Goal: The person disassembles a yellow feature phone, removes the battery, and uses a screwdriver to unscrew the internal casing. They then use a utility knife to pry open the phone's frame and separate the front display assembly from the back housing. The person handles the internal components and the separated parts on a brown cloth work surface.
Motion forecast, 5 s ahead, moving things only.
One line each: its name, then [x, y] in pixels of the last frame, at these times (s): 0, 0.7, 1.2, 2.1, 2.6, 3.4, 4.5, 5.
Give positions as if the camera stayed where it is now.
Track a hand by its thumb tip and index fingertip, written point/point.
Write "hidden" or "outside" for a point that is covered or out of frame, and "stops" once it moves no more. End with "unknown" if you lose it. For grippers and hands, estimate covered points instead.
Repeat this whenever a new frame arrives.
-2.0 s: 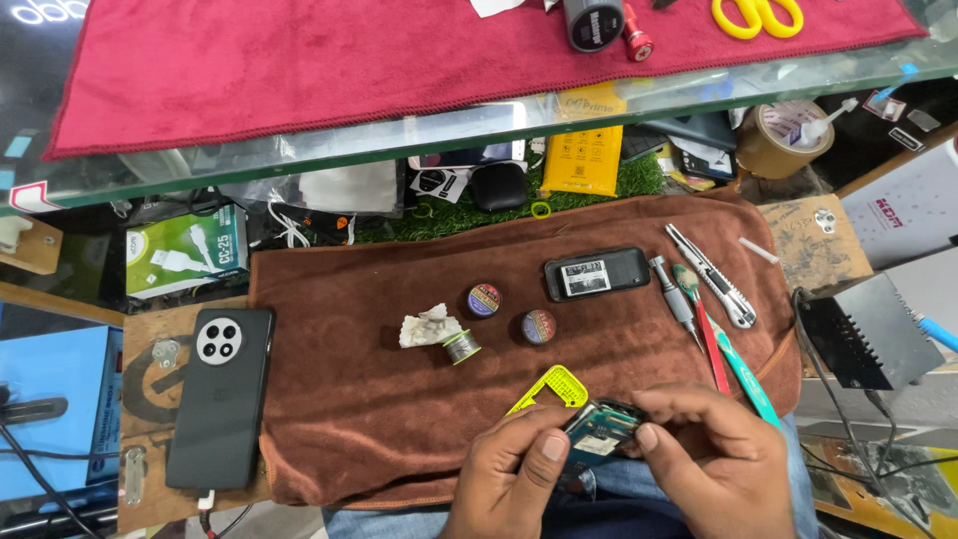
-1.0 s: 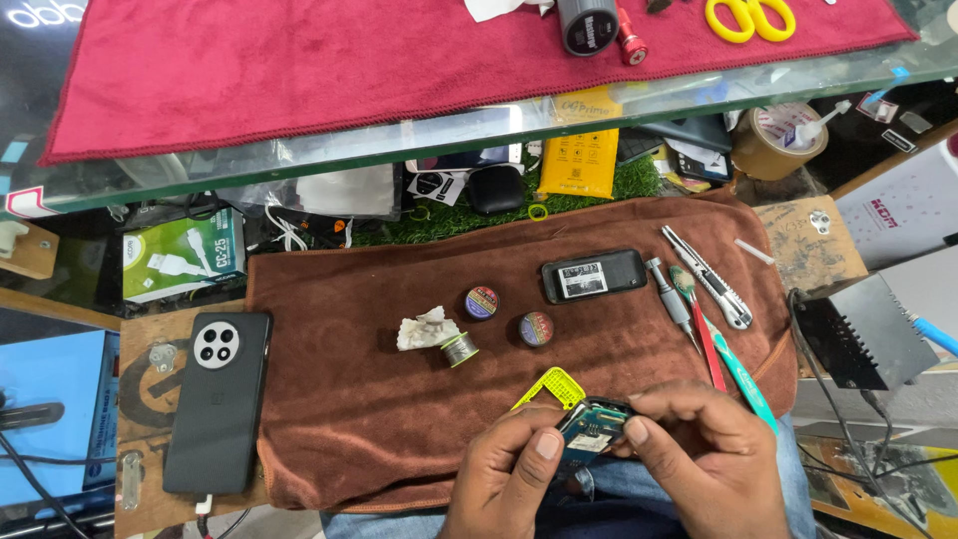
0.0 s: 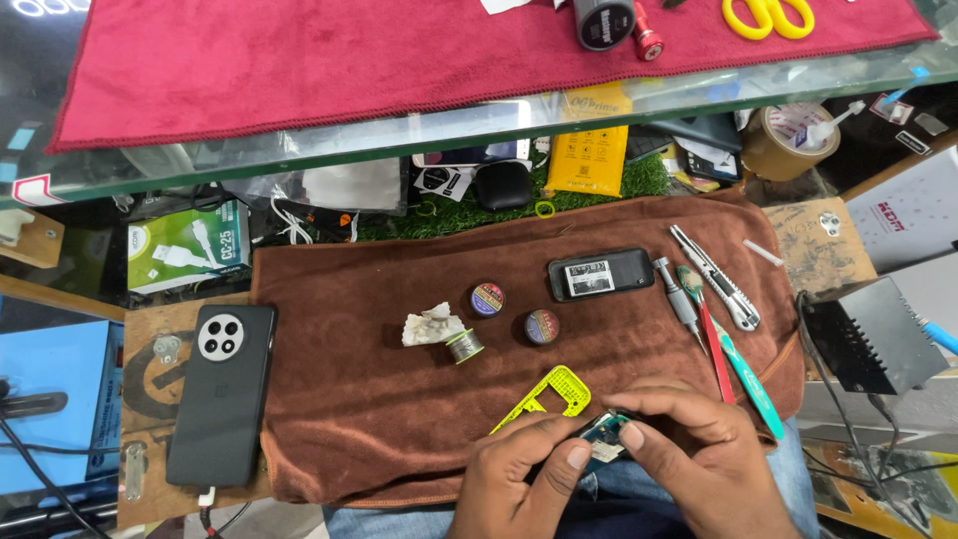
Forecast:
feature phone body with circuit board: [602, 440] [601, 404] [520, 385] [471, 383] [527, 431] [530, 427] [566, 423] [575, 445]
yellow phone housing: [545, 397] [545, 397] [545, 397] [606, 381] [522, 422] [496, 478] [521, 460] [542, 491]
left hand: [585, 444]/[595, 419] [567, 422]/[560, 400] [481, 367]/[493, 345] [487, 416]/[480, 316] [486, 379]/[551, 361] [533, 434]/[561, 369] [574, 448]/[571, 416] [582, 470]/[586, 427]
right hand: [633, 442]/[617, 409] [674, 395]/[662, 368] [593, 430]/[581, 401] [655, 399]/[678, 351] [580, 465]/[570, 429] [544, 513]/[552, 374] [603, 441]/[587, 399] [592, 471]/[598, 431]

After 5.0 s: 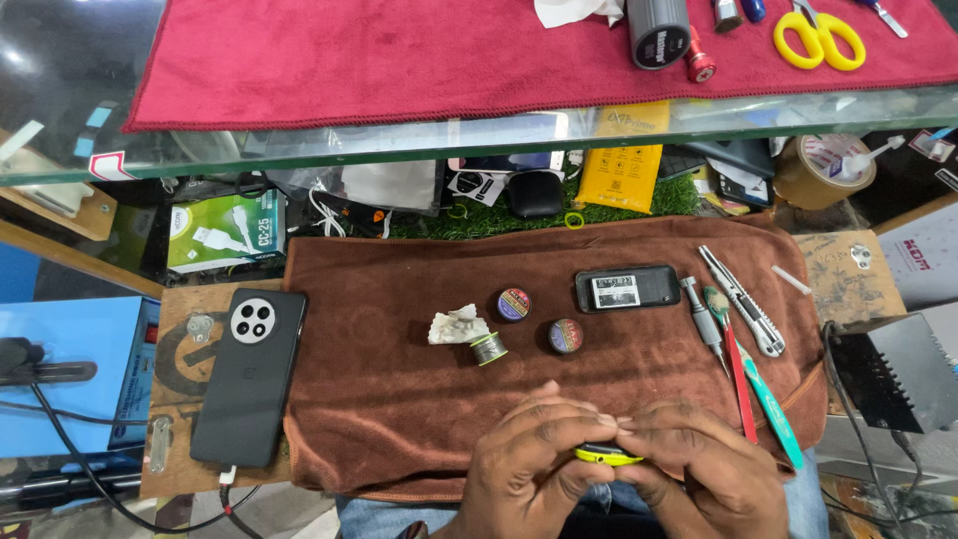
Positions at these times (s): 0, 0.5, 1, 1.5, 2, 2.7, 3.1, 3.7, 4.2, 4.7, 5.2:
feature phone body with circuit board: [602, 448] [613, 428] [611, 440] [616, 414] [613, 413] [608, 427] [608, 442] [611, 409] [607, 416] [605, 431] [601, 399]
yellow phone housing: [605, 457] [615, 438] [613, 448] [619, 432] [617, 425] [610, 441] [608, 451] [618, 424] [611, 430] [606, 439] [601, 416]
left hand: [609, 470]/[614, 431] [599, 448]/[593, 409] [610, 464]/[596, 422] [595, 439]/[581, 417] [582, 442]/[579, 404] [594, 457]/[598, 407] [610, 463]/[616, 426] [578, 430]/[576, 397] [592, 439]/[583, 399] [612, 452]/[601, 421] [555, 417]/[567, 389]
right hand: [616, 475]/[624, 436] [662, 457]/[661, 424] [614, 459]/[620, 421] [651, 433]/[646, 407] [654, 437]/[654, 396] [645, 446]/[637, 411] [612, 464]/[624, 427] [629, 450]/[638, 397] [640, 438]/[641, 414] [615, 444]/[621, 424] [660, 426]/[649, 400]

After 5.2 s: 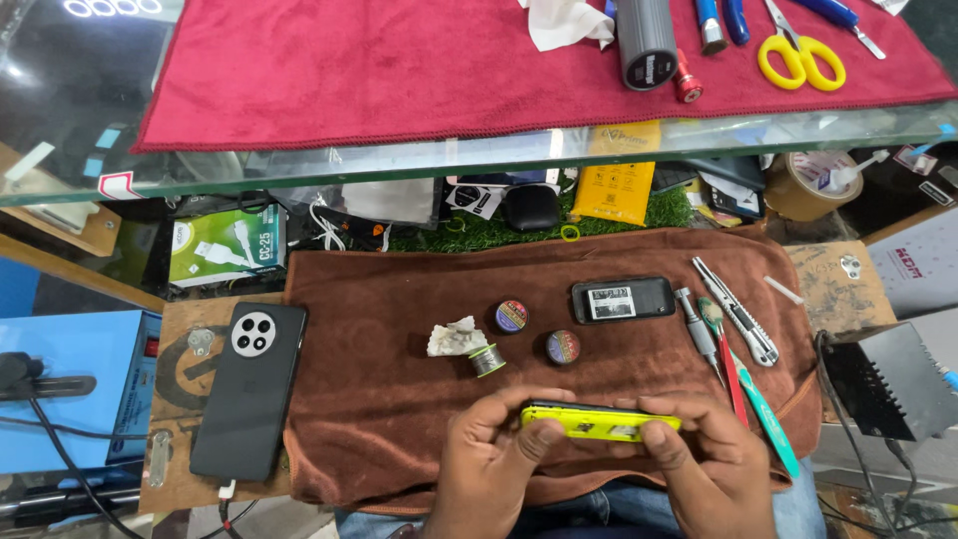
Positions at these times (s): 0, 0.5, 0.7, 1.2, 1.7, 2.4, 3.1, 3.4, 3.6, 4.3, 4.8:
feature phone body with circuit board: [599, 407] [591, 512] [582, 491] hidden hidden [559, 407] stops
yellow phone housing: [599, 424] [584, 513] [572, 492] [520, 412] [576, 400] stops
red tweezers: [733, 382] [733, 382] [733, 382] [772, 363] [583, 366] [553, 406] [560, 403] stops
left hand: [554, 426]/[565, 397] [582, 462]/[598, 485] [588, 423]/[593, 451] [612, 427]/[651, 384] [578, 389]/[596, 373] [599, 417]/[578, 397] [610, 419]/[594, 406] stops
right hand: [657, 433]/[645, 407] [590, 398]/[565, 438] [603, 407]/[577, 428] [740, 355]/[757, 349] [655, 450]/[656, 403] [655, 470]/[642, 455] [657, 473]/[640, 463] stops

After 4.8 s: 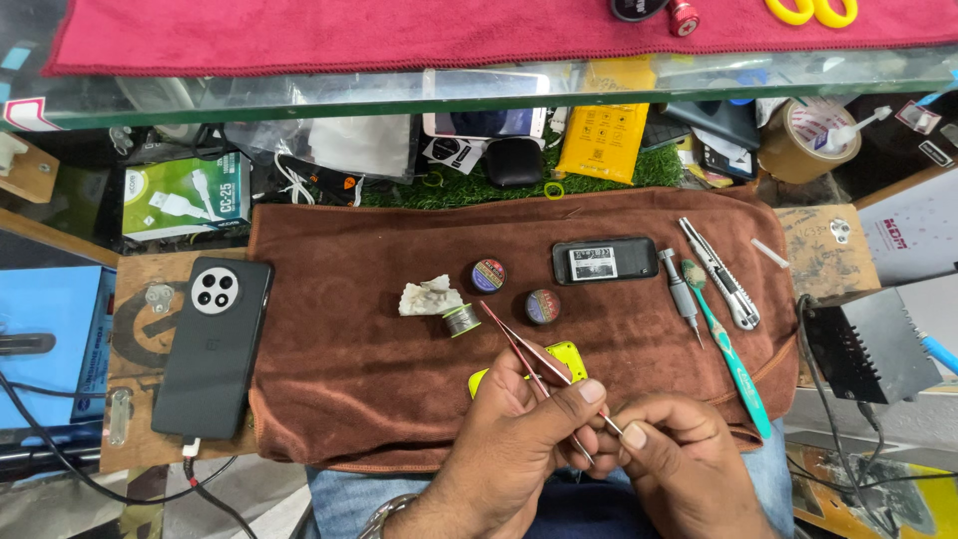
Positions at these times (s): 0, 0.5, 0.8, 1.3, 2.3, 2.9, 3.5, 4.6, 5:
feature phone body with circuit board: [531, 370] [531, 370] [531, 370] [531, 370] [556, 372] [551, 377] [550, 379] [535, 378] [535, 377]
yellow phone housing: [549, 364] [549, 364] [549, 364] [549, 364] [574, 367] [564, 371] [564, 372] [535, 379] [539, 378]
red tweezers: [540, 368] [542, 369] [523, 361] [351, 283] [364, 306] stops
left hand: [589, 384]/[573, 370] [596, 391]/[577, 374] [585, 388]/[561, 366] [393, 331]/[346, 274] [573, 403]/[558, 346] [571, 406]/[556, 352] [569, 406]/[553, 350] [556, 409]/[527, 350] [555, 408]/[525, 347]
right hand: [635, 436]/[616, 433] [642, 422]/[621, 431] [595, 431]/[602, 429] [690, 313]/[693, 318] [663, 278]/[679, 268] [595, 383]/[596, 373] [606, 375]/[607, 371] [557, 364]/[556, 349] [552, 354]/[551, 343]

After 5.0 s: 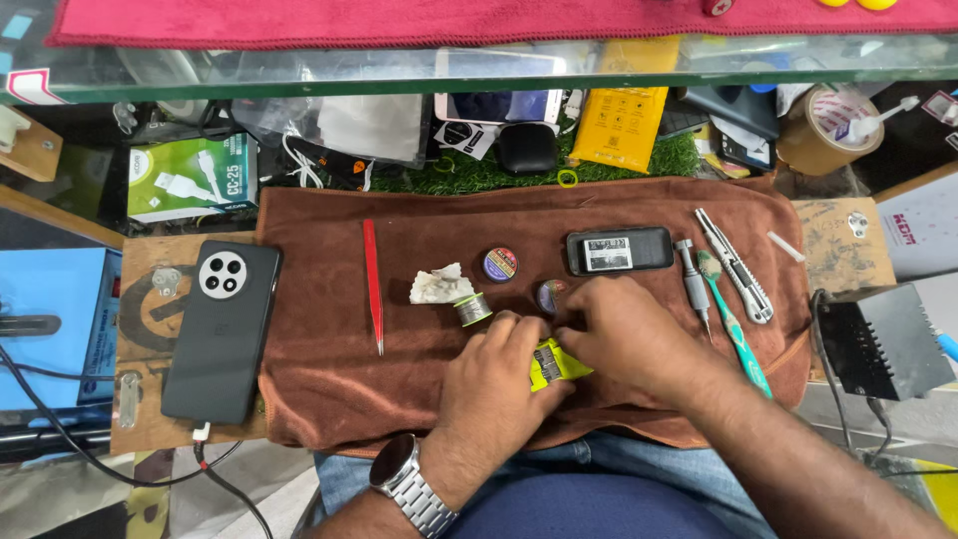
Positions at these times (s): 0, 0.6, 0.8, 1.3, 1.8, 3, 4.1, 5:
feature phone body with circuit board: [548, 362] [550, 368] [552, 369] [552, 372] [552, 370] [551, 367] [559, 347] [558, 348]
yellow phone housing: [552, 362] [560, 364] [562, 364] [558, 369] [558, 367] [554, 365] [562, 345] [566, 343]
grey precision screwdriver: [695, 287] [702, 274] [682, 299] [599, 330] hidden hidden hidden [628, 348]
left hand: [566, 394]/[539, 332] [570, 396]/[553, 332] [573, 396]/[556, 332] [570, 399]/[551, 336] [571, 397]/[554, 335] [572, 394]/[553, 325] [563, 385]/[572, 363] [568, 382]/[588, 364]
right hand: [565, 340]/[564, 329] [708, 310]/[735, 253] [682, 307]/[740, 241] [594, 360]/[630, 313] [583, 351]/[568, 302] [583, 384]/[545, 301] [569, 355]/[537, 307] [628, 356]/[637, 331]

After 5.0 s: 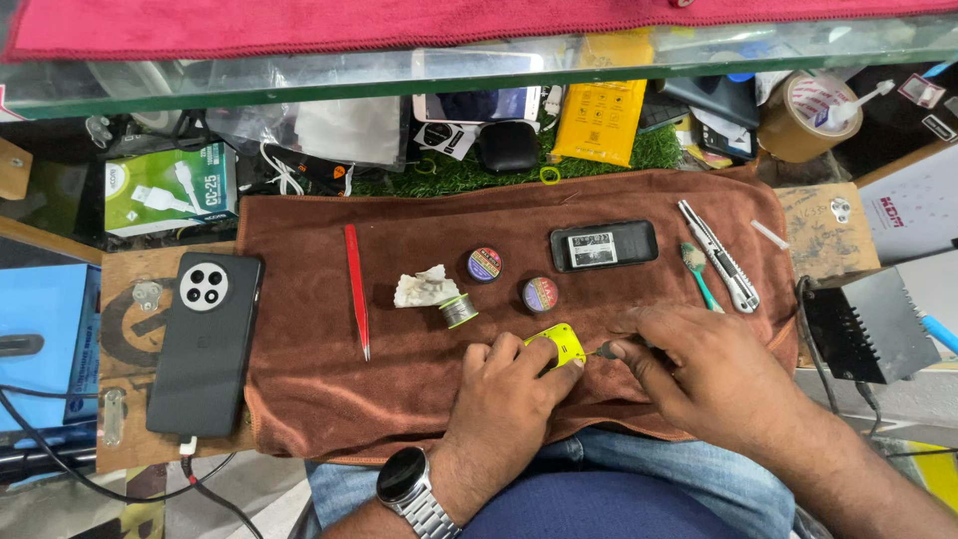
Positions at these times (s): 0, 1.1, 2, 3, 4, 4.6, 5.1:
feature phone body with circuit board: [548, 352] [548, 363] [550, 356] [540, 364] [528, 353] [537, 332] [535, 337]
yellow phone housing: [555, 346] [560, 357] [558, 353] [551, 356] [528, 353] [537, 332] [535, 337]
grey precision screwdriver: [617, 350] hidden hidden [637, 326] [724, 254] stops
phone battery with white label: [591, 249] [591, 249] [591, 249] [591, 249] [608, 243] [598, 323] [544, 358]
black phone back cover: [612, 244] [612, 244] [612, 244] [612, 244] [584, 248] [613, 233] [613, 233]
left hand: [558, 386]/[578, 367] [562, 397]/[556, 332] [559, 391]/[555, 330] [557, 390]/[552, 330] [529, 349]/[534, 307] [526, 355]/[534, 269] [526, 323]/[543, 280]
right hand: [616, 358]/[625, 333] [600, 384]/[572, 299] [602, 382]/[581, 304] [634, 327]/[631, 299] [588, 262]/[628, 228] [611, 316]/[598, 295] [555, 353]/[547, 324]

